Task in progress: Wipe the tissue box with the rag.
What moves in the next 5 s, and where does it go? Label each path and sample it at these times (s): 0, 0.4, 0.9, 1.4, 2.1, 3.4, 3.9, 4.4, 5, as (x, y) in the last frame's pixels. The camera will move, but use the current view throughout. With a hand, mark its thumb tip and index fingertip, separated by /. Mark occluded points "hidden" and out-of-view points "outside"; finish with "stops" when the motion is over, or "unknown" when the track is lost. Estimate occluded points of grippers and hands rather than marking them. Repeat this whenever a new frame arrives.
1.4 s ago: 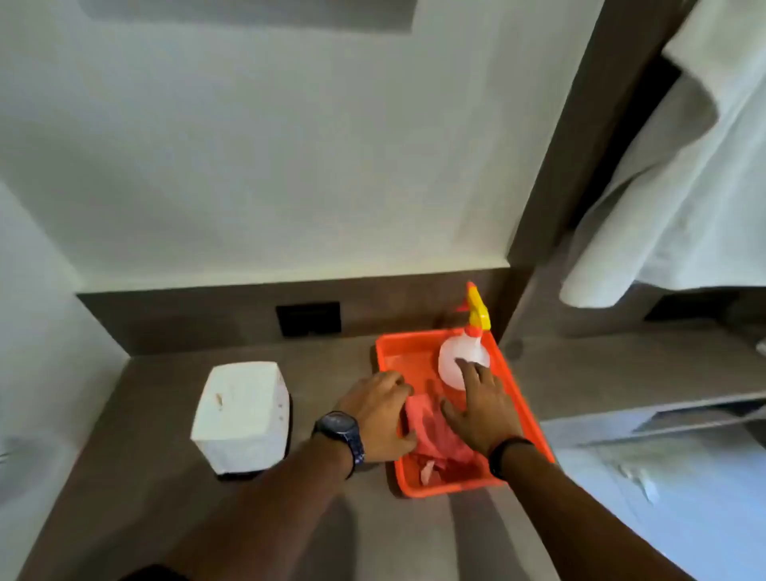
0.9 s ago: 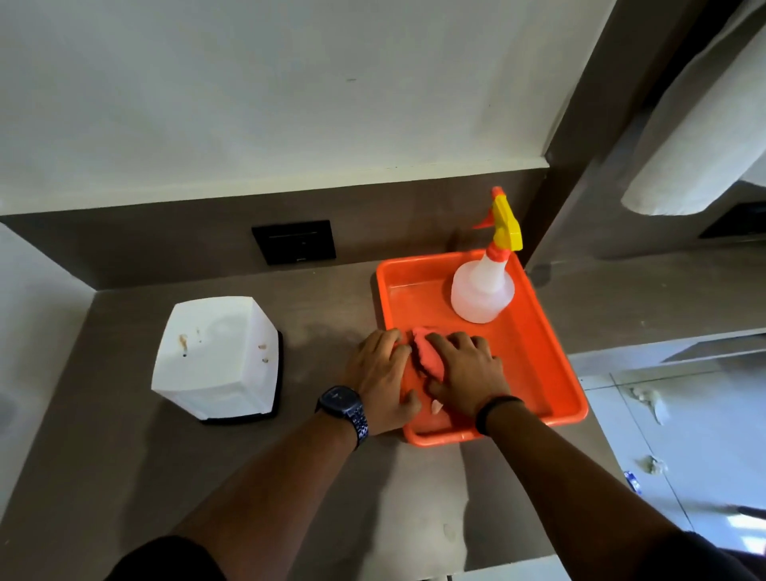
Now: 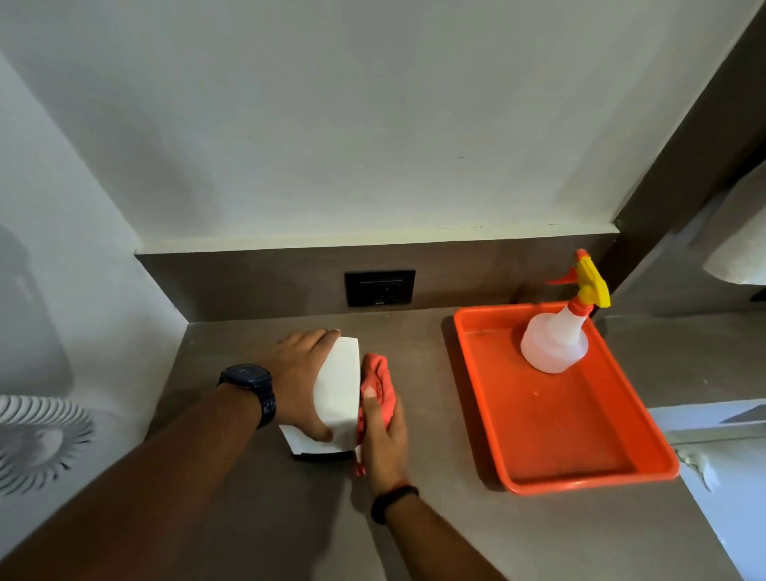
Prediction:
red rag: (376, 395) (372, 359) (373, 359) (371, 358) (374, 393) (320, 355) (424, 365) (447, 389) (355, 414)
white tissue box: (323, 398) (325, 396) (326, 397) (325, 398) (325, 398) (315, 406) (337, 393) (317, 405) (308, 410)
left hand: (334, 436)/(336, 329) (329, 435)/(336, 334) (329, 434)/(339, 336) (331, 435)/(338, 334) (333, 434)/(336, 330) (315, 430)/(292, 311) (368, 425)/(308, 333) (351, 391)/(303, 341) (330, 444)/(336, 348)
right hand: (362, 388)/(378, 361) (368, 351)/(370, 335) (367, 353)/(369, 339) (367, 348)/(367, 337) (371, 379)/(368, 374) (299, 387)/(301, 357) (424, 351)/(428, 339) (444, 374)/(450, 362) (350, 401)/(357, 380)

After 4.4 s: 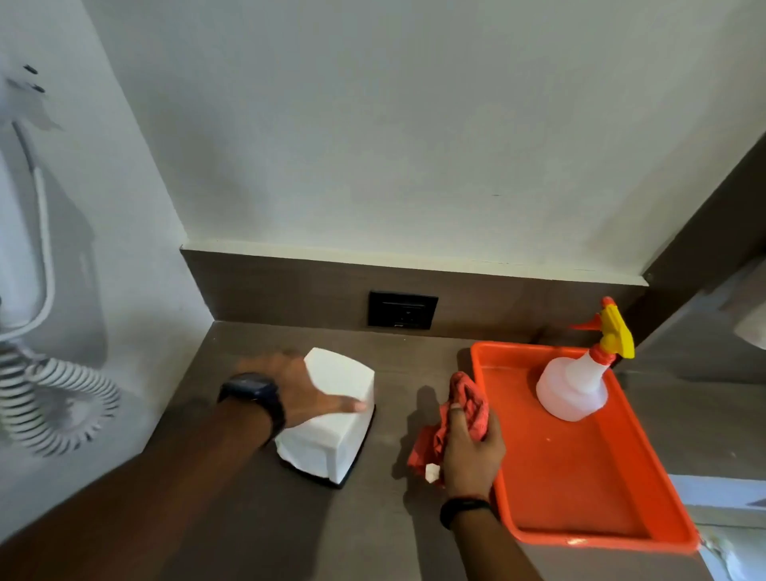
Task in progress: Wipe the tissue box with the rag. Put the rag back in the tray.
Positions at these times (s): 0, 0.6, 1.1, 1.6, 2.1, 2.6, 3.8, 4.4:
red rag: (458, 417) (363, 428) (369, 413) (370, 393) (370, 394) (370, 391) (422, 431) (542, 450)
left hand: (363, 405)/(322, 351) (334, 456)/(352, 362) (334, 456)/(349, 363) (335, 454)/(351, 360) (336, 455)/(351, 356) (334, 454)/(348, 360) (354, 463)/(350, 348) (523, 482)/(513, 414)
right hand: (456, 403)/(463, 390) (360, 416)/(369, 396) (370, 399)/(374, 383) (371, 379)/(370, 368) (372, 383)/(369, 373) (373, 380)/(369, 372) (436, 401)/(427, 385) (511, 440)/(515, 420)

